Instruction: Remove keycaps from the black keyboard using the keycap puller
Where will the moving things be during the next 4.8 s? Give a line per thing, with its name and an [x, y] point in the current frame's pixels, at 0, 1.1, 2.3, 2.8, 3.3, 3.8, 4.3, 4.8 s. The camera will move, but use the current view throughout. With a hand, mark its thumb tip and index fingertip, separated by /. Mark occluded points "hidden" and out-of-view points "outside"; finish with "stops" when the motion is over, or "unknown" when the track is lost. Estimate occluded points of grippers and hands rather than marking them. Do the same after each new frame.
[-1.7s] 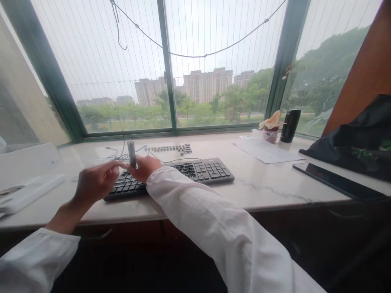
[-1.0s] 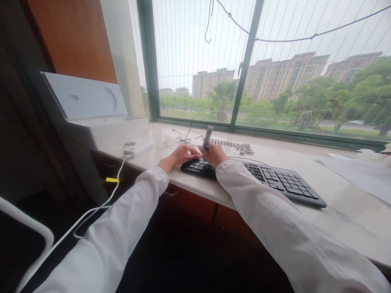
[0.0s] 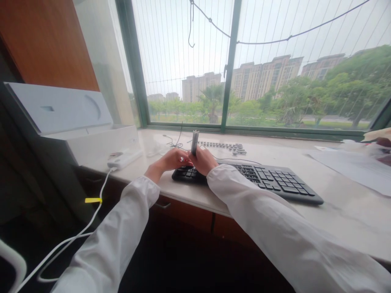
dark grey keycap puller: [195, 142] [186, 150] [189, 144] [202, 132] [198, 139] [188, 145] [215, 130] [224, 130]
small black keycap: hidden hidden hidden hidden [190, 150] [191, 142] [192, 136] [196, 140]
left hand: [192, 165]/[192, 165] [188, 163]/[186, 165] [190, 163]/[192, 165] [193, 163]/[193, 163] [190, 152]/[191, 149] [186, 151]/[184, 152] [192, 138]/[190, 138] [202, 144]/[201, 143]
right hand: [189, 152]/[193, 152] [185, 157]/[190, 155] [187, 153]/[193, 152] [198, 138]/[201, 139] [194, 148]/[196, 149] [192, 154]/[194, 153] [214, 137]/[216, 141] [222, 137]/[224, 142]

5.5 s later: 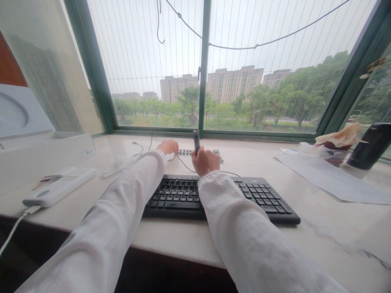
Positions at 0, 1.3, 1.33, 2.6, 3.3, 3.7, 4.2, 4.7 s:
dark grey keycap puller: [196, 142] [195, 142] [195, 142] [193, 144] [171, 157] [168, 157] [167, 157] [153, 159]
left hand: [177, 154]/[177, 152] [177, 154]/[177, 152] [177, 154]/[177, 152] [159, 166]/[157, 168] [148, 192]/[158, 186] stops
right hand: [194, 150]/[198, 156] [195, 152]/[198, 155] [195, 152]/[198, 155] [185, 150]/[187, 152] [161, 167]/[162, 172] [159, 169]/[161, 171] [158, 167]/[160, 171] [148, 173]/[153, 170]

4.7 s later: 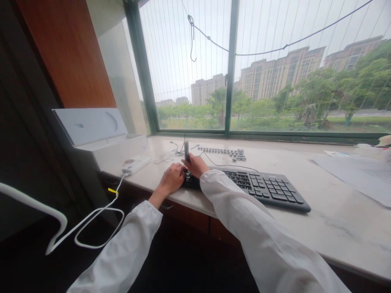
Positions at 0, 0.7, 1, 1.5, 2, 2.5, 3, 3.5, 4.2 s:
right hand: [183, 160]/[186, 160] [188, 171]/[191, 167] [189, 170]/[190, 166] [187, 169]/[188, 165] [186, 169]/[188, 166] [186, 163]/[189, 162] [188, 163]/[190, 162] [186, 161]/[188, 160] [185, 161]/[189, 158]

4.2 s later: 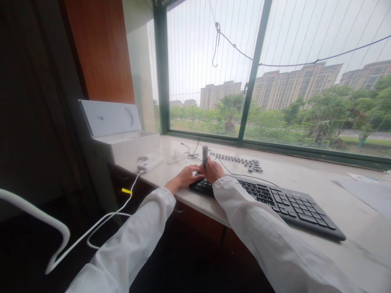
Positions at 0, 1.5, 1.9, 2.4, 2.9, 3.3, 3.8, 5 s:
dark grey keycap puller: [205, 156] [206, 157] [212, 152] [215, 151] [208, 157] stops
left hand: [205, 177]/[206, 176] [205, 177]/[208, 176] [205, 178]/[208, 177] [202, 170]/[204, 170] [197, 167]/[201, 167] [204, 172]/[198, 170] [202, 169]/[198, 168] [201, 169]/[201, 163]
right hand: [201, 165]/[205, 163] [201, 163]/[207, 162] [206, 156]/[211, 157] [210, 155]/[213, 157] [204, 164]/[205, 168] [201, 162]/[203, 167] [198, 168]/[201, 171] [200, 165]/[202, 167]

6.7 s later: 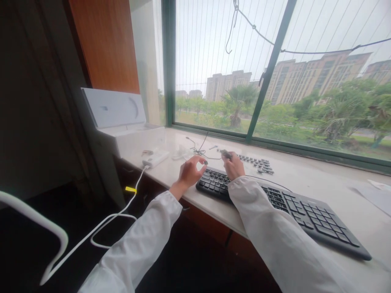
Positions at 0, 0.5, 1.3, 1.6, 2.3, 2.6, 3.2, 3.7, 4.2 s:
dark grey keycap puller: [227, 155] [224, 160] [225, 166] [224, 166] [224, 162] [231, 159] [228, 155] [227, 154] [221, 157]
small black keycap: [206, 163] [209, 150] [221, 152] [222, 152] [224, 150] [224, 150] hidden hidden hidden
left hand: [205, 166]/[206, 163] [209, 152]/[209, 150] [219, 153]/[220, 152] [219, 153]/[220, 152] [221, 145]/[221, 144] [220, 152]/[218, 152] [208, 174]/[210, 172] stops
right hand: [223, 156]/[223, 155] [229, 163]/[231, 162] [233, 170]/[233, 168] [232, 170]/[232, 168] [229, 163]/[231, 164] [232, 154]/[234, 158] [220, 155]/[218, 158] [217, 158]/[217, 163] [212, 161]/[214, 164]

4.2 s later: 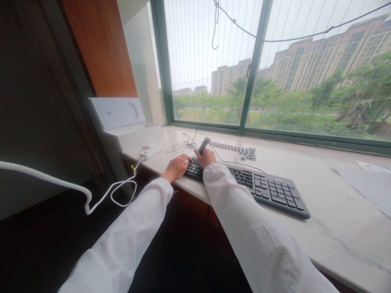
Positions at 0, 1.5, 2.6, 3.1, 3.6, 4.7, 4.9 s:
dark grey keycap puller: [203, 146] [200, 144] [202, 144] [203, 144] [199, 144] [200, 144] [211, 140]
right hand: [196, 151]/[199, 153] [195, 150]/[197, 152] [197, 151]/[199, 153] [197, 150]/[198, 152] [194, 150]/[196, 153] [194, 151]/[196, 152] [204, 145]/[204, 149]

